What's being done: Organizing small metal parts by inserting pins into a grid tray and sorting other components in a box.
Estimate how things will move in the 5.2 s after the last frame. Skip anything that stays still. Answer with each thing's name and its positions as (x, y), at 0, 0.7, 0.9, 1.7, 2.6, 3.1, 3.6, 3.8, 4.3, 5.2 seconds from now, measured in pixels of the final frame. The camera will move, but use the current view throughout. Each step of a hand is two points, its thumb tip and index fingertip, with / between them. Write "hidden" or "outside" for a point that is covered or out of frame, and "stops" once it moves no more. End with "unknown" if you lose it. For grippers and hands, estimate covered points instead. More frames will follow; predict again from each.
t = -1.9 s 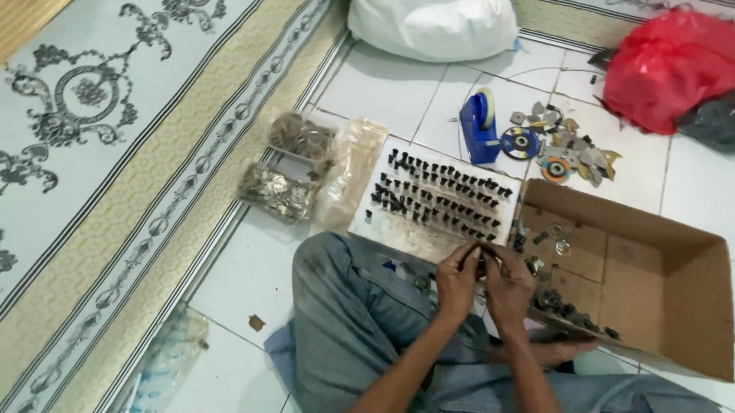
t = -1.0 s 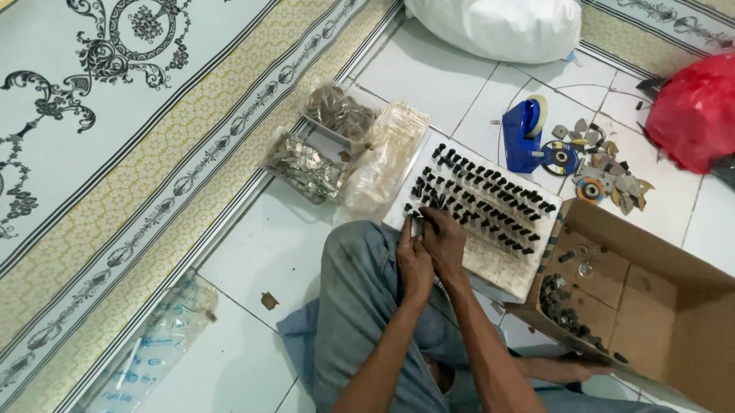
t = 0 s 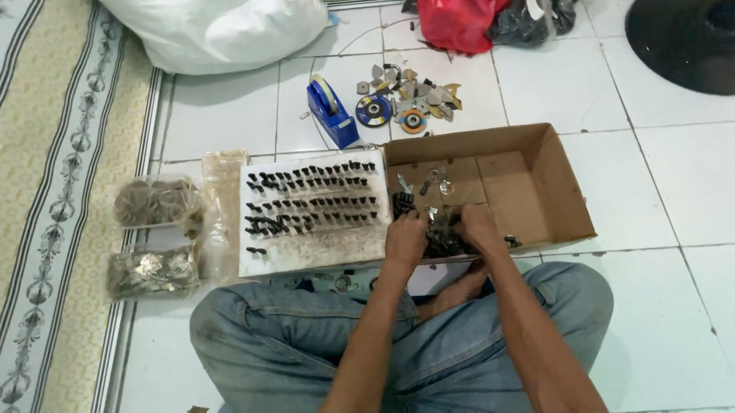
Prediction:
small black pin: hidden hidden hidden hidden (434, 210) (429, 206) (432, 207) (432, 205) (433, 208) (283, 253)
left hand: (418, 231)/(423, 212) (415, 227)/(421, 217) (414, 227)/(420, 217) (419, 224)/(426, 220) (430, 211)/(433, 207) (427, 206)/(427, 199) (428, 208)/(424, 200) (427, 208)/(424, 200) (430, 213)/(428, 206) (285, 277)/(271, 256)
right hand: (451, 224)/(458, 212) (443, 207)/(447, 204) (441, 207)/(439, 208) (432, 210)/(436, 209) (443, 217)/(441, 205) (446, 203)/(448, 197) (440, 204)/(444, 200) (439, 207)/(441, 203) (438, 215)/(441, 212) (287, 251)/(279, 249)

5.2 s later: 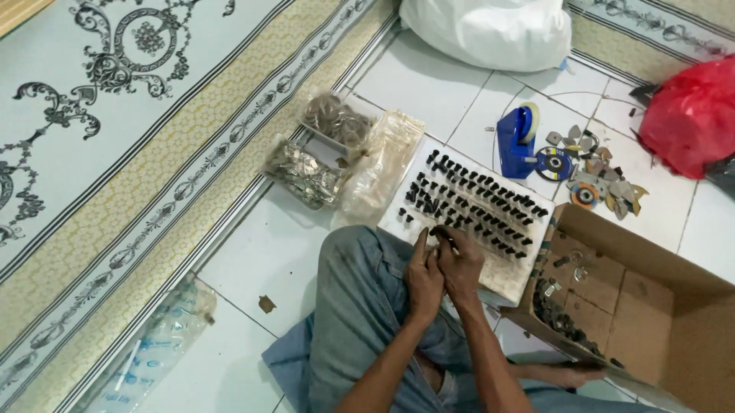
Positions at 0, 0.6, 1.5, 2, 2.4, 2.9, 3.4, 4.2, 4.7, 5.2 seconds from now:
small black pin: (432, 232) (416, 223) stops
left hand: (433, 254)/(429, 229) (416, 247)/(409, 220) (541, 285)/(544, 272) (556, 284)/(565, 274) (553, 290)/(560, 287) (560, 296)/(566, 288) (563, 296)/(571, 287) (557, 295)/(559, 292) (557, 293)/(560, 288) (593, 288)/(588, 292)
right hand: (443, 234)/(439, 227) (423, 228)/(421, 215) (578, 289)/(578, 279) (564, 299)/(574, 297) (572, 296)/(574, 306) (575, 304)/(571, 313) (570, 312)/(579, 299) (579, 295)/(572, 290) (550, 295)/(545, 288) (580, 299)/(585, 289)

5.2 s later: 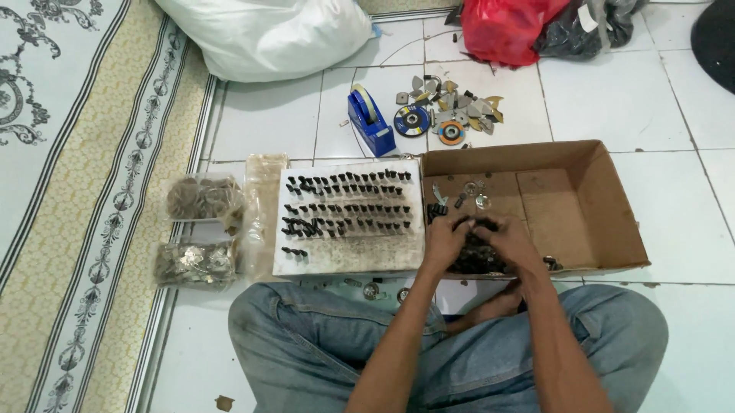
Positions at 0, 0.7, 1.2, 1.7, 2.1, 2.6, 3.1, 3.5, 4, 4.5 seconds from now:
small black pin: (472, 223) (477, 214) (473, 211) (458, 218) (447, 214) (452, 221) (446, 222) (445, 235) (393, 248) (312, 255)
left hand: (465, 220)/(465, 224) (478, 215)/(471, 209) (473, 214)/(467, 207) (458, 222)/(452, 213) (446, 217)/(443, 209) (449, 228)/(444, 216) (440, 227)/(436, 218) (442, 237)/(438, 228) (386, 255)/(389, 248) (320, 280)/(301, 261)
right hand: (471, 231)/(471, 218) (488, 217)/(489, 211) (495, 209)/(498, 203) (469, 218)/(470, 211) (466, 222)/(465, 212) (459, 220)/(461, 216) (453, 228)/(456, 216) (448, 236)/(451, 232) (398, 255)/(392, 248) (309, 256)/(302, 256)

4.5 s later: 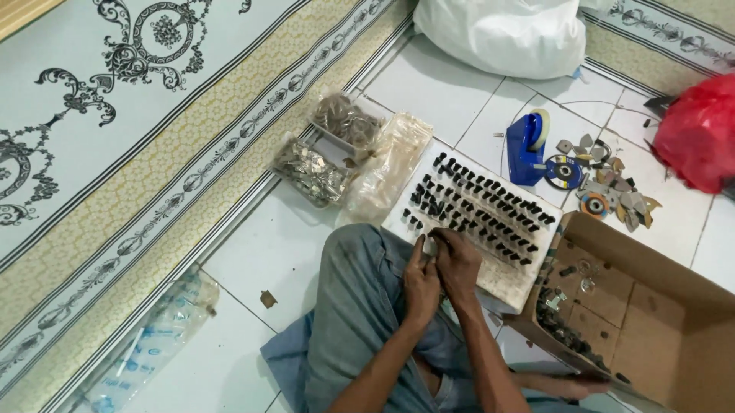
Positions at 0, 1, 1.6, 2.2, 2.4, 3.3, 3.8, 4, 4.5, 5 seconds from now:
left hand: (429, 261)/(421, 235) (425, 263)/(417, 237) (575, 304)/(584, 295) (554, 308)/(563, 302) (554, 307)/(560, 304) (559, 312)/(567, 303) (566, 311)/(577, 292) (592, 292)/(587, 275) (582, 293)/(579, 285) (580, 292)/(576, 282)
right hand: (438, 235)/(435, 232) (434, 239)/(436, 226) (612, 311)/(613, 318) (588, 308)/(585, 312) (585, 306)/(583, 310) (572, 283)/(569, 281) (584, 286)/(584, 292) (592, 295)/(598, 296) (587, 305)/(596, 299) (610, 302)/(612, 291)

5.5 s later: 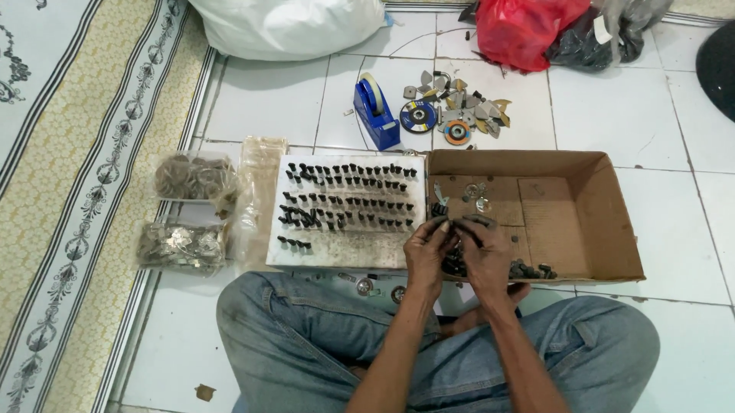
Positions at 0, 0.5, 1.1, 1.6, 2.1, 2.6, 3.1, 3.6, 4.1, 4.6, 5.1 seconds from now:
small black pin: (451, 224) (451, 224) (449, 224) (453, 228) (394, 240) (328, 241) stops
left hand: (447, 226)/(444, 220) (446, 225)/(445, 221) (443, 226)/(441, 221) (447, 232)/(443, 224) (386, 249)/(386, 242) (331, 274)/(310, 250) (327, 270)/(309, 251) (430, 250)/(433, 234) (440, 246)/(452, 236) stops
right hand: (464, 225)/(456, 223) (467, 223)/(469, 215) (461, 227)/(461, 222) (465, 237)/(462, 234) (395, 246)/(389, 240) (323, 245)/(313, 241) (321, 250)/(311, 241) (476, 232)/(471, 221) (465, 217)/(467, 218) (468, 229)/(460, 222) (483, 232)/(484, 226)

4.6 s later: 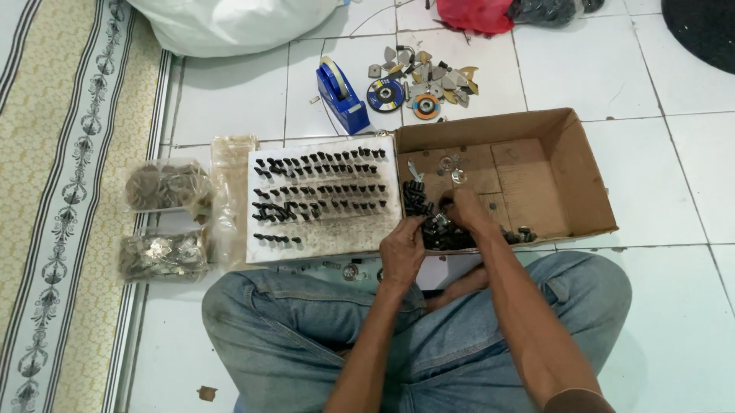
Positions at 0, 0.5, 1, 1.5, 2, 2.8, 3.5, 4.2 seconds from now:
left hand: (415, 231)/(425, 219) (415, 233)/(425, 221) (416, 232)/(425, 220) (431, 221)/(439, 213) (428, 218)/(434, 206) (431, 217)/(437, 207) (425, 216)/(431, 205) (445, 210)/(442, 199)
right hand: (448, 209)/(440, 202) (462, 210)/(463, 203) (450, 219)/(456, 216) (454, 214)/(452, 207) (439, 217)/(440, 206) (448, 204)/(445, 205) (436, 208)/(435, 214) (454, 215)/(446, 196)

